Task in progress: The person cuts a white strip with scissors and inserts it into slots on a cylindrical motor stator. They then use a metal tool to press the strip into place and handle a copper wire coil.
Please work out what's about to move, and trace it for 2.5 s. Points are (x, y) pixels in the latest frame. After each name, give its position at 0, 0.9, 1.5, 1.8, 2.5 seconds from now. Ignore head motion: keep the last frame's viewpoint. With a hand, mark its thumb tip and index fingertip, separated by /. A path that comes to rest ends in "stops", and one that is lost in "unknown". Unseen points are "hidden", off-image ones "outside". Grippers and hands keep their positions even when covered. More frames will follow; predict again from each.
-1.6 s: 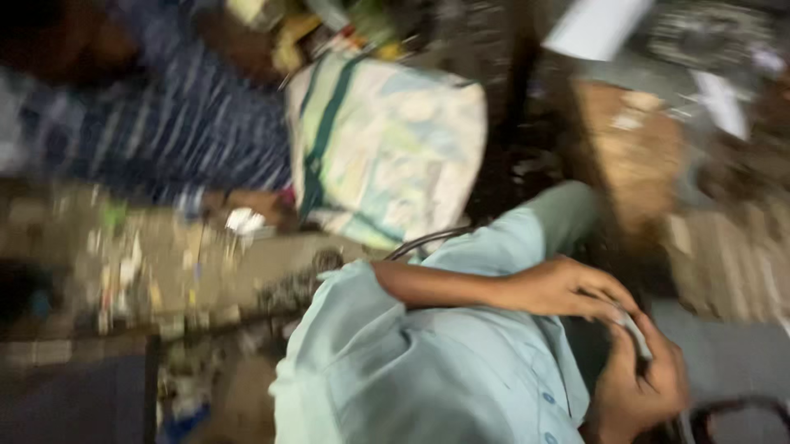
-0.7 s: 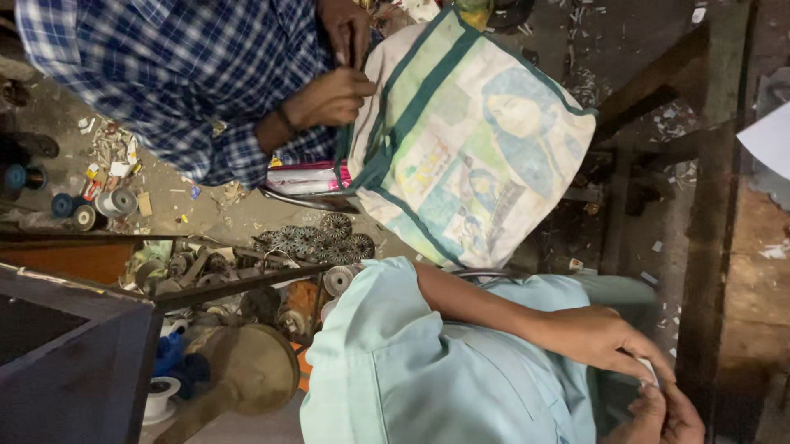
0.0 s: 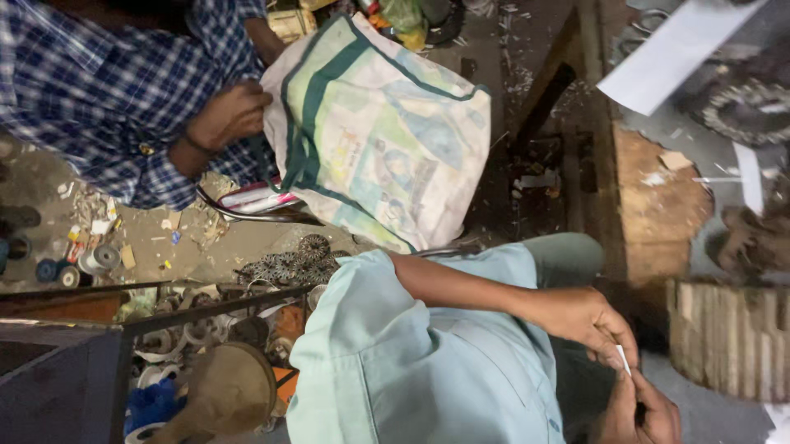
ribbed cylindrical motor stator: (731, 339) (731, 339) (685, 320) (678, 314) (671, 313)
small white insulation strip: (623, 360) outside (711, 406) hidden hidden
left hand: (619, 365)/(636, 368) (656, 249)/(668, 243) (650, 263)/(660, 272) (639, 257)/(651, 266) (640, 256)/(647, 258)
right hand: (625, 377)/(626, 374) outside (704, 418)/(712, 418) (691, 408)/(696, 408) (681, 392)/(682, 397)

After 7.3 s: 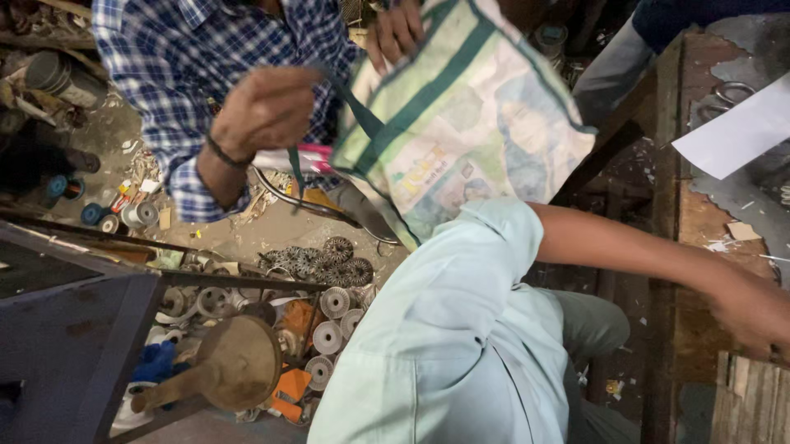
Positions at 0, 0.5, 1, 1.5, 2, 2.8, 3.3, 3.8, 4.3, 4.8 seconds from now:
ribbed cylindrical motor stator: hidden (763, 405) (774, 416) outside outside outside outside outside (701, 341) (748, 395)

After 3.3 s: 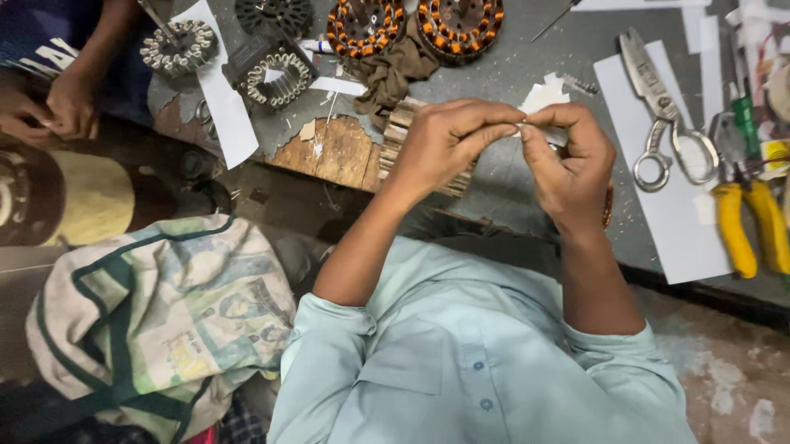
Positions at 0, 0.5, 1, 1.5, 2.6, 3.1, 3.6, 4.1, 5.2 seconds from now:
ribbed cylindrical motor stator: (417, 148) (417, 148) (391, 165) (421, 154) (460, 129) (461, 132) (449, 127) (452, 124) (451, 115)
small white insulation strip: (520, 127) (479, 167) hidden hidden hidden hidden hidden hidden hidden
left hand: (510, 133)/(515, 114) (347, 118)/(350, 111) (342, 164)/(348, 163) (363, 169)/(368, 164) (413, 121)/(418, 112) (410, 120)/(409, 124) (406, 120)/(396, 118) (404, 115)/(394, 116) (406, 113)/(413, 101)
right hand: (525, 130)/(532, 126) (492, 172)/(493, 168) (462, 188)/(468, 191) (458, 183)/(459, 174) (497, 152)/(493, 137) (491, 148)/(486, 132) (480, 143)/(472, 123) (484, 144)/(472, 124) (486, 135)/(478, 115)

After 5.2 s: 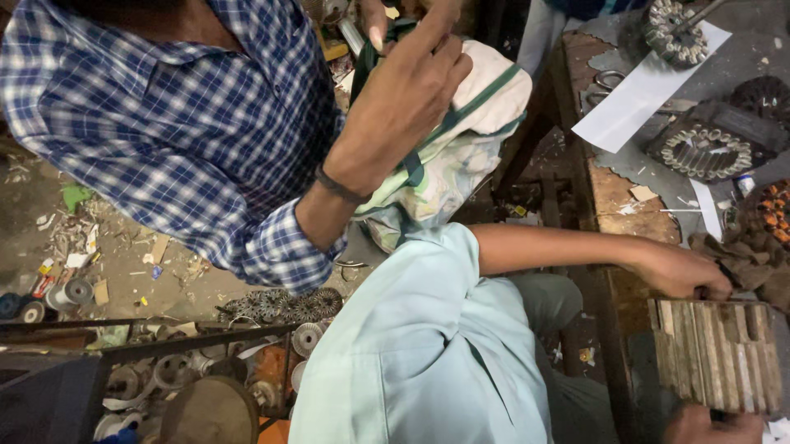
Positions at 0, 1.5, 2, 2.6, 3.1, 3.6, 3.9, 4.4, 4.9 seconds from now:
ribbed cylindrical motor stator: (718, 354) (711, 336) (708, 341) (709, 349) (658, 357) (597, 294) (590, 281) (617, 303) (597, 289)
left hand: (691, 298)/(713, 304) (717, 317)/(697, 290) (713, 320)/(699, 294) (715, 326)/(707, 316) (634, 316)/(658, 330) (584, 281)/(609, 262) (587, 264)/(616, 238) (599, 266)/(610, 270) (598, 262)/(604, 259)

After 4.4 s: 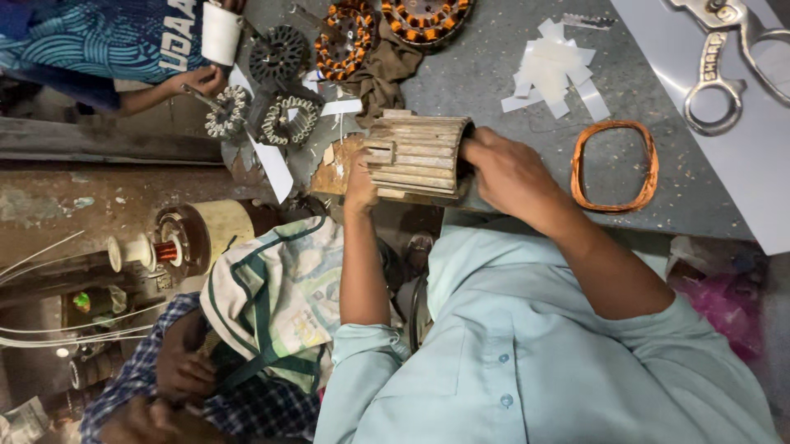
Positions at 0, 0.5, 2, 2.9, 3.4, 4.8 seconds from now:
left hand: (395, 158)/(400, 148) (396, 155)/(393, 149) (400, 167)/(402, 160) (395, 161)/(389, 151) (390, 167)/(388, 150) (401, 174)/(396, 148)
right hand: (482, 165)/(468, 158) (501, 165)/(499, 159) (660, 310)/(638, 293) (503, 176)/(500, 149) (535, 165)/(532, 153) (471, 154)/(474, 138)

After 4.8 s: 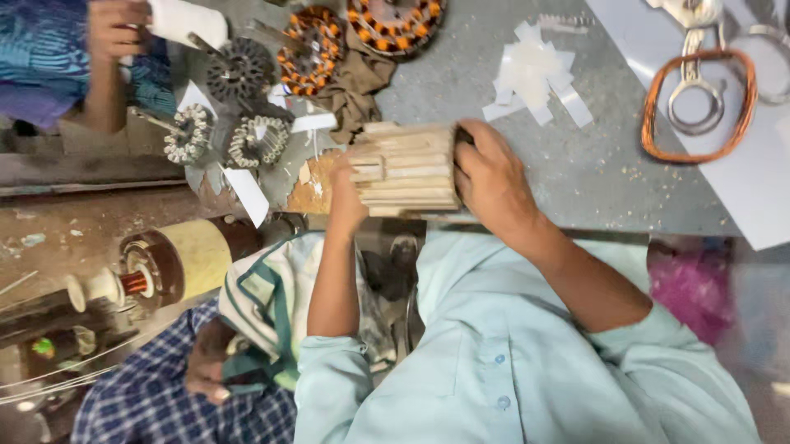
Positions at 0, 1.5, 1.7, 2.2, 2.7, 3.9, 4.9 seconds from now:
ribbed cylindrical motor stator: (405, 169) (442, 151) (444, 145) (449, 142) (445, 144) (449, 132) (447, 134)
left hand: (380, 184)/(373, 159) (395, 163)/(392, 154) (410, 156)/(416, 139) (403, 154)/(402, 137) (394, 145)/(395, 125) stops
right hand: (455, 165)/(456, 148) (468, 158)/(460, 129) (471, 148)/(469, 112) (476, 139)/(467, 115) (464, 155)/(448, 130) (481, 135)/(469, 116) (469, 147)/(463, 119)

